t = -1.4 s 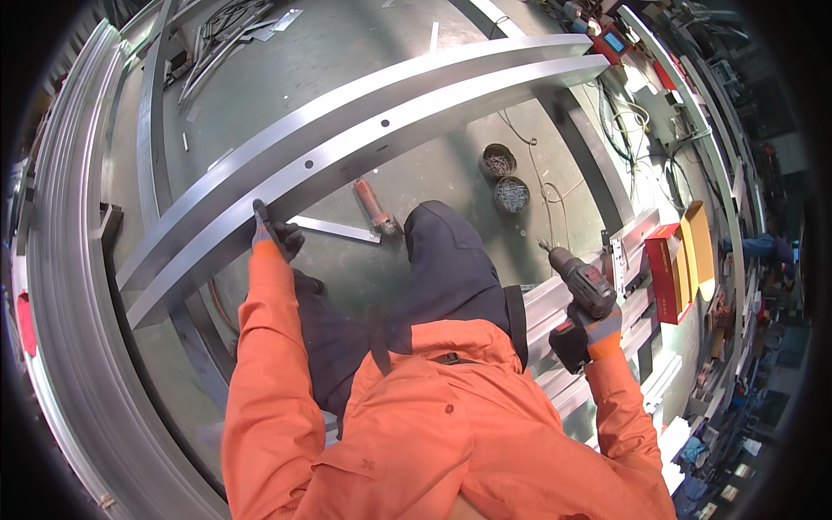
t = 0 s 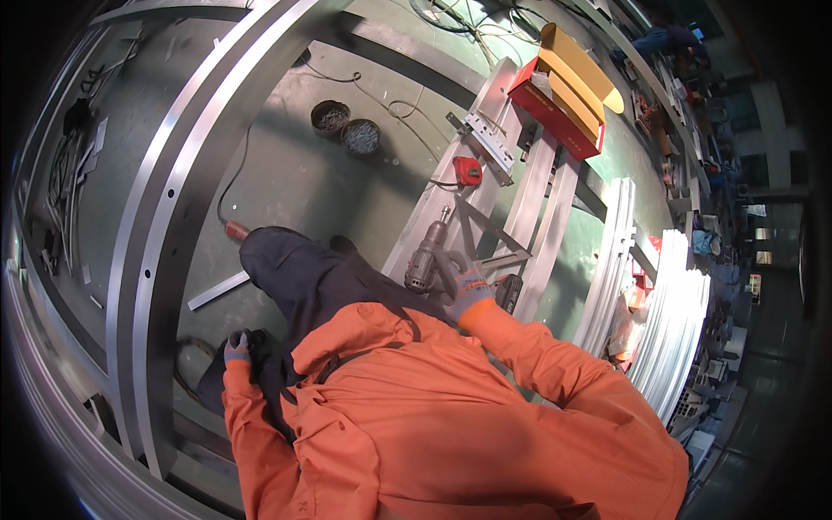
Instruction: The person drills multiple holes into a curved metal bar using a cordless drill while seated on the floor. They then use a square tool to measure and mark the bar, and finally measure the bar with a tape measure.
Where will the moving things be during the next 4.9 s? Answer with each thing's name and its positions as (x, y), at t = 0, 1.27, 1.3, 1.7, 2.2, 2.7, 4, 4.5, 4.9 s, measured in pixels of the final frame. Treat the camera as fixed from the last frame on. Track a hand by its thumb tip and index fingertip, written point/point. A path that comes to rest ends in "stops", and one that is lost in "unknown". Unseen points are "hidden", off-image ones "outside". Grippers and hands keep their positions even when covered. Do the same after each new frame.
cordless drill: (435, 264) (423, 275) stops
aluminium bar with drilled holes: (162, 234) (162, 234) (162, 234) (166, 220) (176, 230) (190, 260) stops
metal triangle square: (484, 240) (484, 240) (484, 240) (484, 240) (483, 234) (486, 234) (373, 174) (158, 259) (194, 248)
pencil: hidden hidden hidden hidden (491, 251) (486, 255) (457, 181) (275, 246) (276, 260)
left hand: (243, 330)/(244, 330) (239, 356)/(237, 356) (238, 358)/(235, 358) (171, 306)/(133, 300) (171, 311)/(148, 290) (191, 338)/(170, 316) (276, 269)/(262, 267) (316, 317)/(299, 266) (235, 338)/(214, 327)
right hand: (443, 299)/(440, 252) (502, 127)/(502, 115) (500, 127)/(500, 115) (533, 180)/(529, 180) (487, 263)/(490, 248) (484, 269)/(488, 253) (434, 193)/(425, 188) (247, 268)/(237, 260) (265, 242)/(231, 236)

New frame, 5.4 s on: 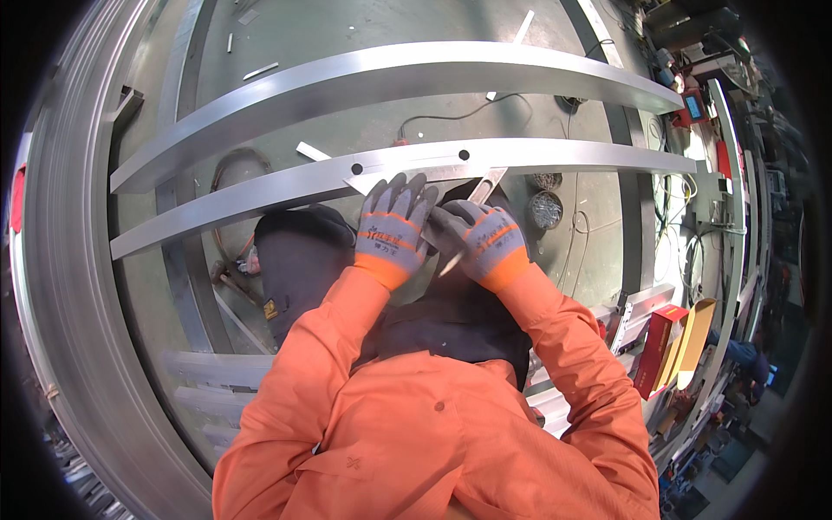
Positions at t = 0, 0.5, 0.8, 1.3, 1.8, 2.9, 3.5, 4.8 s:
metal triangle square: (442, 199) (437, 214) (438, 218) (441, 219) (443, 221) (446, 216) (450, 208) (460, 232)
pencil: (450, 265) (525, 170) (523, 167) (528, 169) (528, 168) (527, 167) (521, 127) (378, 152)
left hand: (419, 236)/(434, 188) (420, 228)/(427, 212) (420, 235)/(423, 226) (427, 235)/(423, 226) (429, 235)/(424, 223) (428, 226)/(426, 213) (430, 226)/(428, 213) (436, 228)/(435, 202)
right hand: (459, 240)/(438, 209) (488, 189)/(487, 172) (490, 165)/(484, 175) (493, 171)/(485, 180) (488, 178)/(489, 183) (492, 171)/(490, 177) (514, 148)/(509, 118) (360, 164)/(365, 163)

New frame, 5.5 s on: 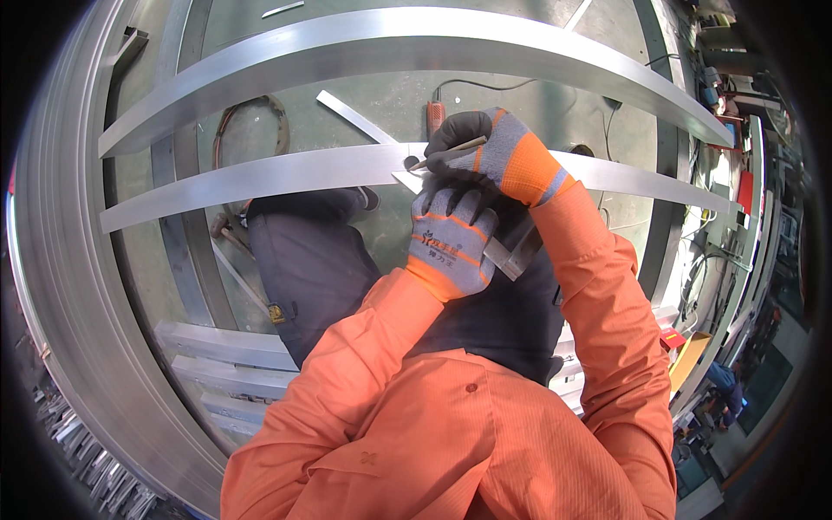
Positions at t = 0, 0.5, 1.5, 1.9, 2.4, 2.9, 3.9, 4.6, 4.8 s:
metal triangle square: (507, 237) (508, 236) (498, 209) (500, 212) (498, 210) (501, 209) (482, 123) stops
pencil: (451, 153) (459, 152) (560, 160) (561, 156) (560, 158) (554, 155) hidden hidden hidden
left hand: (487, 246)/(492, 213) (487, 249)/(491, 214) (470, 247)/(478, 221) (469, 243)/(473, 218) (469, 241)/(471, 219) (474, 242)/(475, 218) (409, 134)/(411, 124) stops
right hand: (435, 165)/(434, 158) (446, 163)/(444, 155) (549, 172)/(548, 163) (545, 168)/(544, 160) (545, 165)/(546, 160) (541, 162)/(547, 156) (545, 145)/(548, 122) stops

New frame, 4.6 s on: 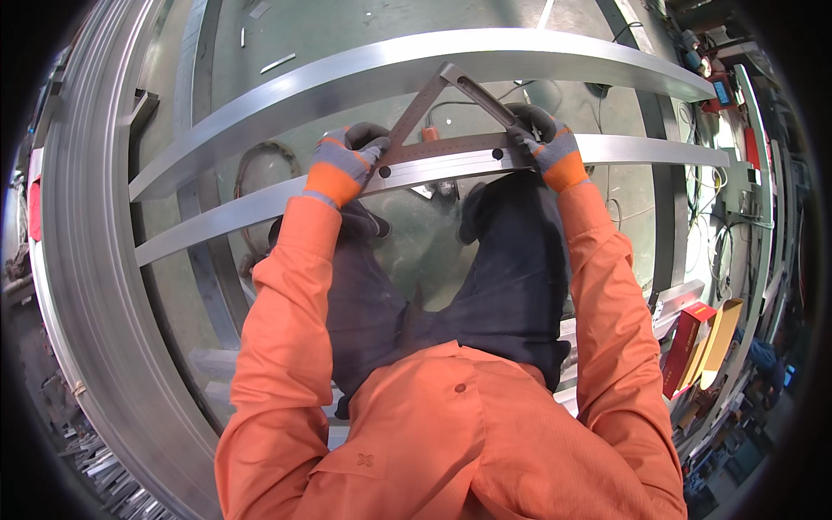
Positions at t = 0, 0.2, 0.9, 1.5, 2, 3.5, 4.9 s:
metal triangle square: (446, 123) (443, 123) (446, 122) (445, 121) (444, 123) (456, 127) (479, 128)
left hand: (383, 142)/(382, 137) (383, 142)/(382, 138) (384, 142)/(384, 137) (383, 141)/(381, 137) (382, 142)/(383, 137) (413, 127)/(482, 136) (456, 150)/(486, 120)
right hand: (515, 132)/(511, 112) (513, 131)/(509, 112) (507, 128)/(514, 114) (514, 131)/(509, 111) (505, 128)/(507, 105) (499, 131)/(499, 108) (401, 204)/(401, 189)

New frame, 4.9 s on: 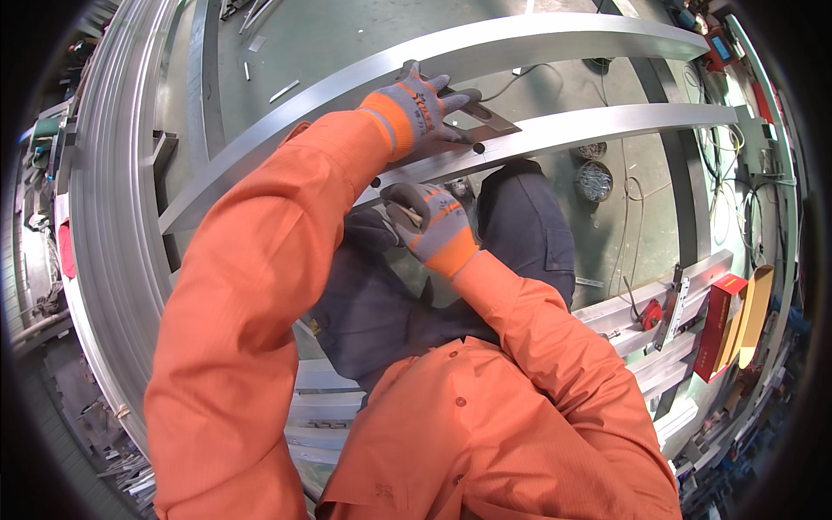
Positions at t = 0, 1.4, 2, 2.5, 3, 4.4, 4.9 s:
pencil: (408, 213) (403, 193) (400, 196) (486, 167) (454, 182) (435, 184) (550, 169)
left hand: (442, 152)/(468, 118) (432, 151)/(466, 112) (425, 137)/(466, 128) (450, 144)/(468, 107) (387, 157)/(456, 139) (417, 132)/(460, 138) (428, 124)/(470, 119)
right hand: (391, 210)/(390, 196) (389, 193)/(395, 183) (387, 194)/(396, 184) (464, 165)/(467, 159) (443, 175)/(447, 163) (425, 181)/(429, 170) (536, 167)/(540, 156)

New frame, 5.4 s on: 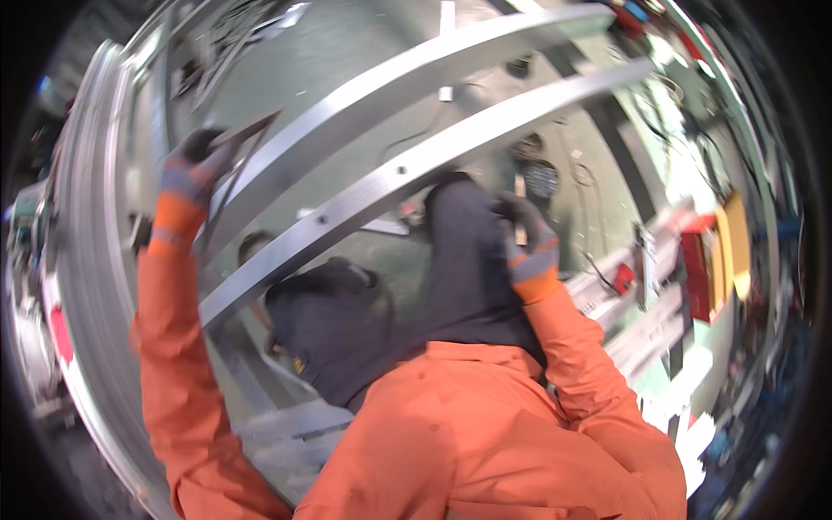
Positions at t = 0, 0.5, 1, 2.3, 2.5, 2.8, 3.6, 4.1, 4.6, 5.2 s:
aluminium bar with drilled holes: (361, 198) (361, 198) (361, 198) (361, 198) (361, 198) (361, 198) (346, 177) (384, 229) (380, 222) (358, 192)
metal triangle square: (238, 162) (593, 282) (608, 332) stops
pencil: (520, 234) (622, 288) (623, 343) hidden hidden hidden hidden hidden hidden hidden
metal mortise lock body: (645, 264) (645, 264) (645, 264) (638, 245) (634, 251) (637, 255) stops
left hand: (226, 153)/(225, 139) (486, 272)/(501, 240) (421, 279)/(430, 259) (350, 298)/(353, 284) (352, 294)/(352, 279) (344, 296)/(337, 281) (286, 243)/(259, 209) (316, 302)/(298, 265) (313, 296)/(299, 261) (289, 262)/(277, 232)
right hand: (493, 223)/(494, 197) (605, 282)/(619, 262) (614, 340)/(627, 338) (632, 269)/(631, 260) (637, 271)/(641, 262) (647, 270)/(649, 255) (605, 258)/(602, 240) (568, 244)/(562, 228) (552, 249)/(547, 235) (523, 271)/(520, 256)

